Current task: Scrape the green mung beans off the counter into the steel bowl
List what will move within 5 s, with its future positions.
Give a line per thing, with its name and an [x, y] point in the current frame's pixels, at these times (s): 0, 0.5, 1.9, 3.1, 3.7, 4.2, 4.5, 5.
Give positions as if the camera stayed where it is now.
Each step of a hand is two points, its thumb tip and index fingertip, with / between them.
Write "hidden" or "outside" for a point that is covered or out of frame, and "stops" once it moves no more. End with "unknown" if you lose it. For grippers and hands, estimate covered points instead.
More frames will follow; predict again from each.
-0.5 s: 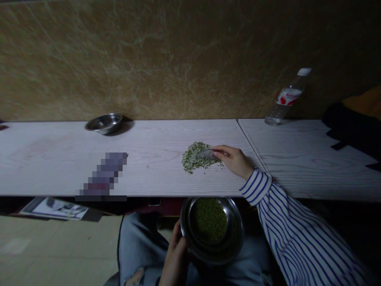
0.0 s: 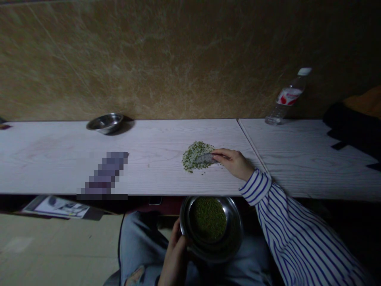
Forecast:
clear plastic scraper: [205, 158] [209, 159] [226, 168] [229, 175] [222, 166] [218, 165] stops
right hand: [214, 157]/[209, 154] [218, 158]/[212, 155] [235, 168]/[233, 164] [238, 175]/[236, 171] [231, 166]/[228, 162] [227, 164]/[223, 160] [227, 167]/[223, 164] [227, 167]/[223, 163]

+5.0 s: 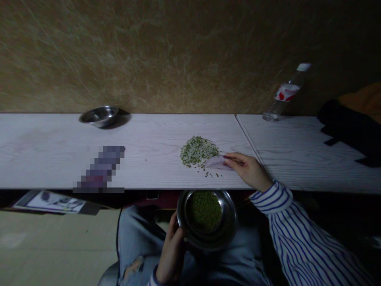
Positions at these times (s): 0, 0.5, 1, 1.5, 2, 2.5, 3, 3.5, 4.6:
clear plastic scraper: [217, 162] [213, 165] [214, 163] [209, 157] [213, 159] [214, 162] [219, 164] [217, 164] [216, 164]
right hand: [225, 161]/[221, 158] [222, 163]/[218, 160] [222, 161]/[218, 158] [218, 156]/[215, 152] [223, 158]/[220, 154] [223, 160]/[219, 157] [229, 162]/[226, 159] [226, 162]/[223, 159] [226, 162]/[222, 160]

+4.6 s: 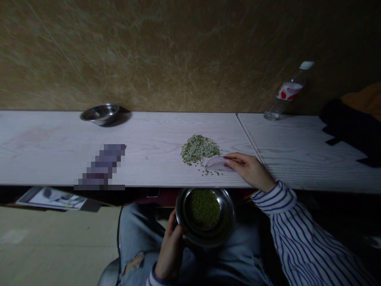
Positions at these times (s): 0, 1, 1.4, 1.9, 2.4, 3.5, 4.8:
clear plastic scraper: [216, 163] [219, 162] [217, 163] [219, 162] [216, 160] [215, 160] [208, 158]
right hand: [226, 161]/[223, 159] [227, 161]/[224, 157] [226, 162]/[223, 158] [227, 160]/[225, 157] [225, 159]/[222, 156] [222, 159]/[220, 155] [216, 157]/[212, 154]

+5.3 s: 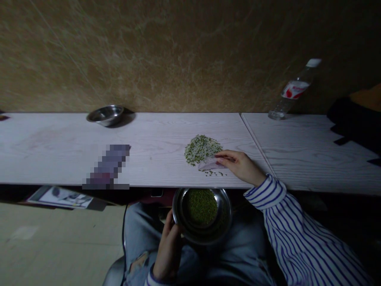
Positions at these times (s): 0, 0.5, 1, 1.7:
clear plastic scraper: [209, 163] [226, 164] [225, 167] [230, 170]
steel bowl of mung beans: [202, 213] [206, 211] [209, 211] [210, 210]
left hand: [183, 220]/[179, 205] [187, 218]/[183, 202] [190, 220]/[185, 203] [192, 218]/[187, 203]
right hand: [218, 160]/[212, 157] [235, 163]/[233, 160] [235, 167]/[232, 163] [240, 171]/[237, 167]

